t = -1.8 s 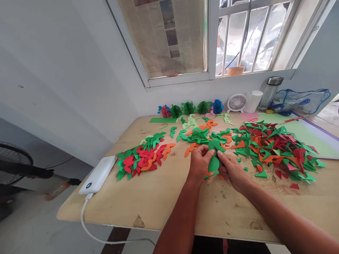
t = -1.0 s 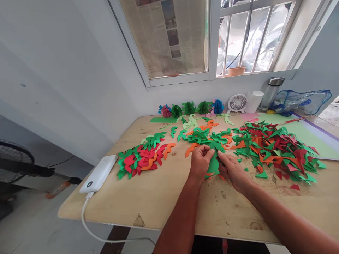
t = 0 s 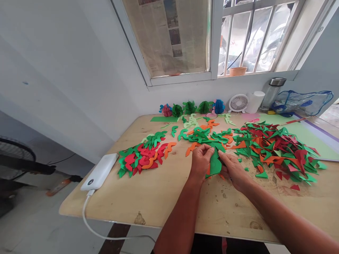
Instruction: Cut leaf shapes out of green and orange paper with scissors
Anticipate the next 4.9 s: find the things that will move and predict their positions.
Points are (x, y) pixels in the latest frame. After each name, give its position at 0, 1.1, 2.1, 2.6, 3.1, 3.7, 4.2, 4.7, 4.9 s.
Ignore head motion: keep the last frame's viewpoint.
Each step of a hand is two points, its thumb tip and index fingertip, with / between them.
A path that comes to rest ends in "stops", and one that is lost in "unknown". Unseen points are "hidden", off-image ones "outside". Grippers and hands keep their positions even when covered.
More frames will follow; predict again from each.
green paper piece: (216, 162) (216, 162) (214, 162) (215, 162) (215, 163) (213, 164) (210, 166) (207, 166) (207, 166)
right hand: (218, 152)/(224, 163) (218, 151)/(225, 163) (218, 151)/(224, 164) (218, 151)/(225, 163) (218, 151)/(225, 163) (218, 151)/(225, 163) (217, 151)/(225, 165) (216, 152)/(217, 166) (217, 151)/(218, 165)

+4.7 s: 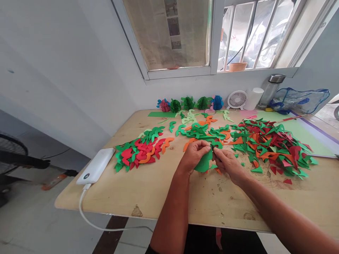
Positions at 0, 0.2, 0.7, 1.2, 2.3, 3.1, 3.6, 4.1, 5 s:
small black scissors: (215, 154) (216, 152) (217, 152) (227, 146) (220, 155) stops
green paper piece: (204, 161) (204, 161) (207, 154) (215, 148) (207, 138) stops
left hand: (212, 148)/(209, 152) (212, 147)/(208, 151) (208, 140)/(206, 144) (214, 143)/(210, 149) (208, 140)/(205, 139) (211, 141)/(209, 141) (211, 140)/(209, 140) (210, 140)/(210, 141) (215, 144)/(214, 147)
right hand: (213, 148)/(214, 161) (215, 146)/(214, 160) (208, 157)/(213, 158) (216, 147)/(221, 151) (218, 145)/(214, 156) stops

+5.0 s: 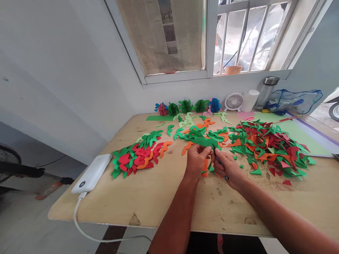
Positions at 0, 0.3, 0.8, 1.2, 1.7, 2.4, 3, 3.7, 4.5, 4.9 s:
green paper piece: (206, 143) (206, 143) (206, 142) (206, 139) (206, 139) (207, 139) (207, 138) (198, 136) (208, 141) (210, 141)
left hand: (213, 147)/(212, 150) (213, 148)/(212, 150) (211, 148)/(208, 152) (210, 146)/(205, 147) (211, 147)/(207, 150) (212, 147)/(207, 149) (211, 146)/(206, 148) (199, 141)/(197, 144) (209, 148)/(205, 150) (210, 149)/(207, 151)

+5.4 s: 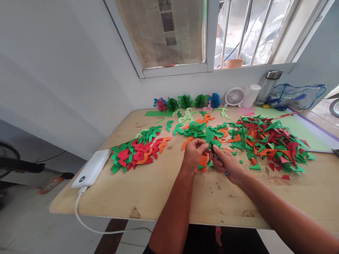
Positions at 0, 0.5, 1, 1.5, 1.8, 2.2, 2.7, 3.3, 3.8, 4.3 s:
green paper piece: (210, 136) (211, 136) (213, 135) (215, 135) (215, 136) (216, 138) (218, 140) stops

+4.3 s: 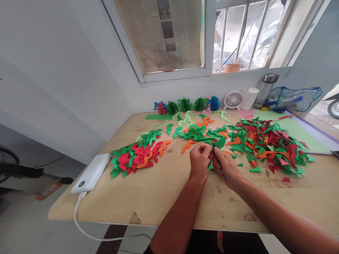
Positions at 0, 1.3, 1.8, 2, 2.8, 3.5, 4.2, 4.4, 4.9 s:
small black scissors: (215, 157) (239, 143) (235, 143) (234, 141) (235, 142) (230, 143) (229, 144) (232, 143) (232, 142)
left hand: (213, 145)/(210, 150) (211, 151)/(213, 148) (211, 153)/(211, 150) (210, 147)/(210, 148) (210, 146)/(215, 142) (217, 145)/(213, 148) (209, 138)/(206, 139) (210, 139)/(207, 139) (213, 144)/(210, 146)
right hand: (214, 148)/(213, 161) (242, 132)/(235, 142) (237, 134)/(231, 144) (234, 134)/(229, 144) (225, 141)/(225, 139) (222, 142)/(221, 142) (220, 142)/(224, 150) (223, 140)/(225, 148) (225, 138)/(225, 146)

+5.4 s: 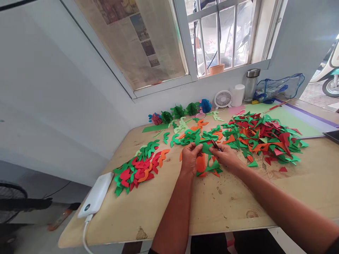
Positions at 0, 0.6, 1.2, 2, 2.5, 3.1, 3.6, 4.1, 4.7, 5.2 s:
small black scissors: (216, 145) (220, 144) (222, 143) (214, 153) stops
green paper piece: (207, 148) (210, 144) (210, 143) (205, 137) (209, 140) (208, 141) (208, 141) (208, 142) (208, 143) (207, 145)
left hand: (204, 144)/(201, 147) (212, 146)/(209, 149) (210, 145)/(205, 148) (203, 141)/(201, 144) (207, 143)/(206, 147) stops

